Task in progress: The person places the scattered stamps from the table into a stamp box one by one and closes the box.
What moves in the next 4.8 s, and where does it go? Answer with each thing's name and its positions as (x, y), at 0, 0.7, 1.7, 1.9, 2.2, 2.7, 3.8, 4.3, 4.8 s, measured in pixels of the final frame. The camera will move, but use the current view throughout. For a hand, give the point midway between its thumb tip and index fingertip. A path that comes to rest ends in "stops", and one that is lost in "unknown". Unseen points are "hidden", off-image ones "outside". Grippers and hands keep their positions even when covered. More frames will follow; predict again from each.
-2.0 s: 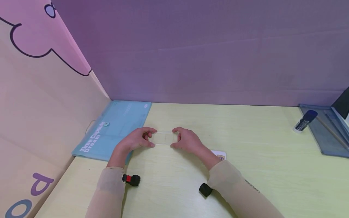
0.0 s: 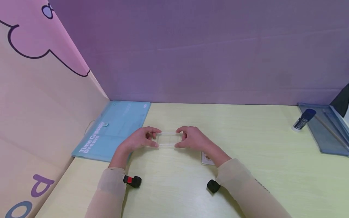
clear plastic box lid: (167, 140) (178, 141) (194, 144) (197, 145) (201, 147) (207, 151) (213, 156) stops
left hand: (168, 138) (177, 139) (192, 143) (194, 144) (197, 146) (202, 149) (209, 154) stops
right hand: (182, 139) (193, 140) (209, 144) (212, 145) (216, 147) (222, 150) (229, 156) stops

